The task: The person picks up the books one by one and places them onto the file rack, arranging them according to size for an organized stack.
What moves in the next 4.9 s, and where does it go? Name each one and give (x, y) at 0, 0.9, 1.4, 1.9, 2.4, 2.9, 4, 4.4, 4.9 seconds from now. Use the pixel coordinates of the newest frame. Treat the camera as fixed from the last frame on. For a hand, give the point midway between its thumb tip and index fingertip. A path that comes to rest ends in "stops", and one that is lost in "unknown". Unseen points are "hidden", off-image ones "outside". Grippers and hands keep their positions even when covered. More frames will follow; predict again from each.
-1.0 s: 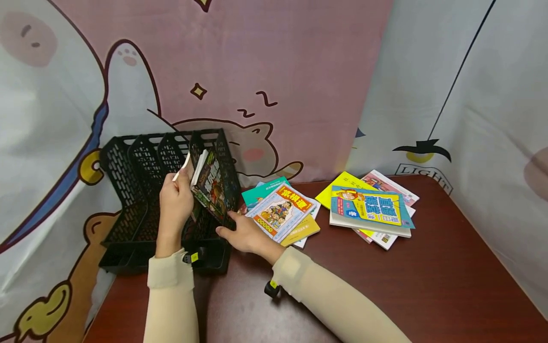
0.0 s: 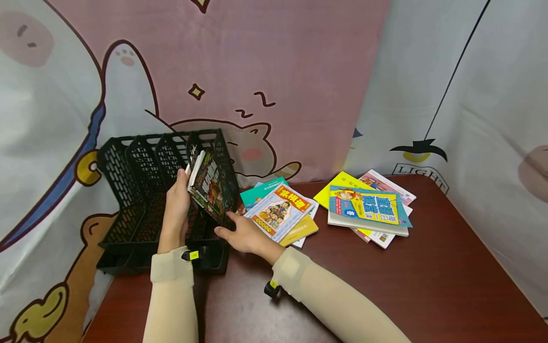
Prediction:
white book with red title banner: (279, 212) (279, 212) (279, 212) (281, 215) (279, 217) (279, 207) (283, 181) (277, 184) (264, 198)
left hand: (186, 168) (229, 167) (266, 190) (269, 206) (267, 210) (268, 200) (273, 183) (263, 174) (258, 177)
right hand: (223, 220) (285, 202) (306, 195) (303, 206) (301, 207) (301, 211) (300, 177) (297, 179) (282, 190)

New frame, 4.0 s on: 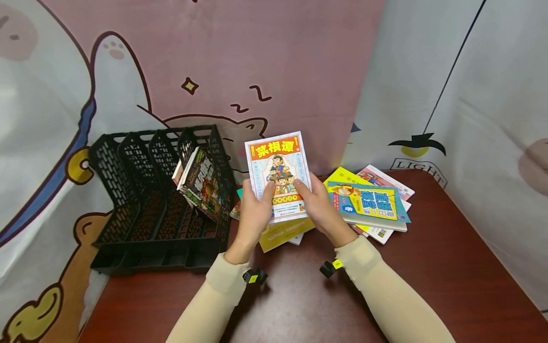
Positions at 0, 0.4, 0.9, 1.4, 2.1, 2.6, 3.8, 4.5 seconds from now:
white book with red title banner: (279, 177) (274, 181) (260, 196) (255, 197) (204, 187) (188, 184) (109, 200) (165, 179)
left hand: (269, 179) (259, 171) (254, 174) (247, 175) (198, 166) (179, 164) (94, 183) (156, 169)
right hand: (297, 173) (294, 175) (279, 187) (273, 199) (242, 226) (223, 225) (218, 226) (218, 227)

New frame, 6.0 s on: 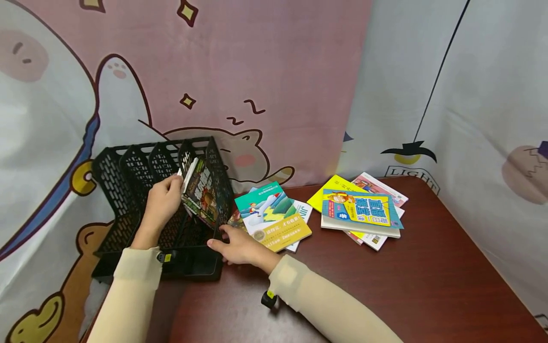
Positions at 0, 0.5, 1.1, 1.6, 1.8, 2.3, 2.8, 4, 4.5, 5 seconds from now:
white book with red title banner: (179, 174) (176, 177) (171, 183) stops
teal and yellow book: (272, 216) (272, 216) (272, 216) (272, 218) (272, 218) (274, 219) (277, 209) (272, 198) (270, 213) (264, 214)
left hand: (182, 179) (185, 169) (250, 196) (255, 226) (255, 231) (256, 234) (259, 222) (252, 191) (240, 188) (246, 192)
right hand: (216, 235) (235, 228) (285, 205) (299, 213) (300, 217) (299, 210) (302, 203) (298, 191) (294, 202) (287, 204)

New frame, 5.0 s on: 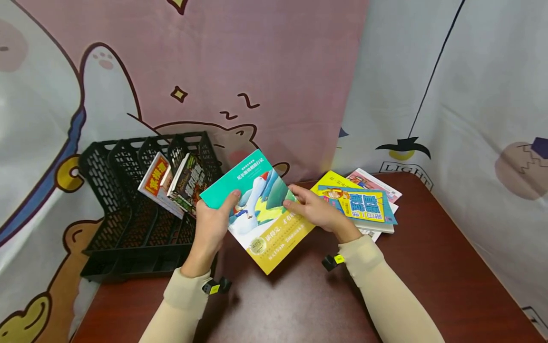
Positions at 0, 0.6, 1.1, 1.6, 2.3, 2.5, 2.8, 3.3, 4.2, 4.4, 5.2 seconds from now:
teal and yellow book: (259, 211) (241, 213) (200, 224) (157, 238) (87, 249) (67, 244) (54, 227) (77, 193) (128, 179) (135, 181) (137, 188)
left hand: (240, 189) (227, 197) (184, 208) (137, 226) (56, 238) (27, 231) outside (50, 179) (125, 178) (136, 178) (129, 169)
right hand: (282, 200) (271, 210) (249, 226) (220, 237) (211, 238) (211, 236) (210, 236) (210, 236) (210, 237) (210, 237) (219, 237)

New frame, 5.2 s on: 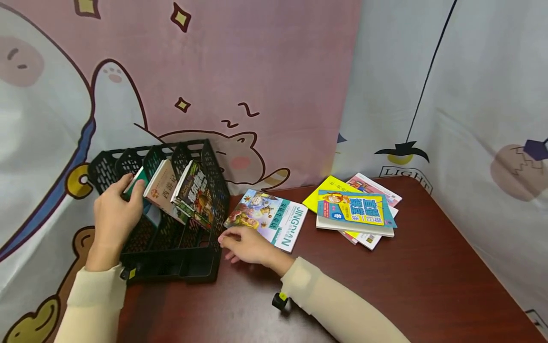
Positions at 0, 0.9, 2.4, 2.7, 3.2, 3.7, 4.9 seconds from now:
blue book with yellow title panel: (355, 211) (355, 211) (353, 213) (354, 213) (349, 208) (323, 189) (293, 213)
left hand: (135, 175) (247, 200) (322, 221) (325, 221) (326, 208) (296, 194) (263, 203)
right hand: (221, 241) (289, 214) (387, 207) (389, 207) (386, 204) (358, 186) (320, 190)

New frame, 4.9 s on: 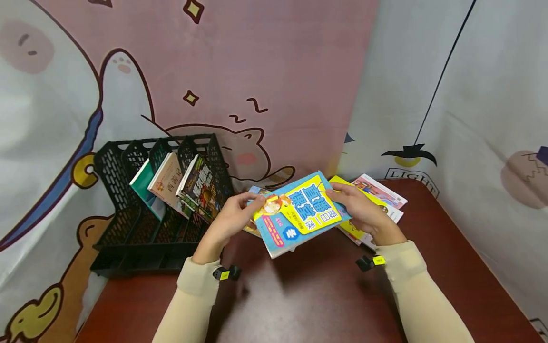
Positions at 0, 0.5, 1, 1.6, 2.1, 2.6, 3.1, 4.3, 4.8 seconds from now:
blue book with yellow title panel: (299, 212) (296, 230) (294, 209) (287, 194) (283, 205) (277, 214) (263, 214) (165, 233) (118, 219)
left hand: (269, 201) (289, 219) (282, 203) (274, 194) (269, 189) (269, 195) (255, 194) (152, 215) (105, 208)
right hand: (326, 190) (319, 196) (321, 185) (300, 195) (299, 199) (292, 208) (286, 219) (228, 229) (216, 233)

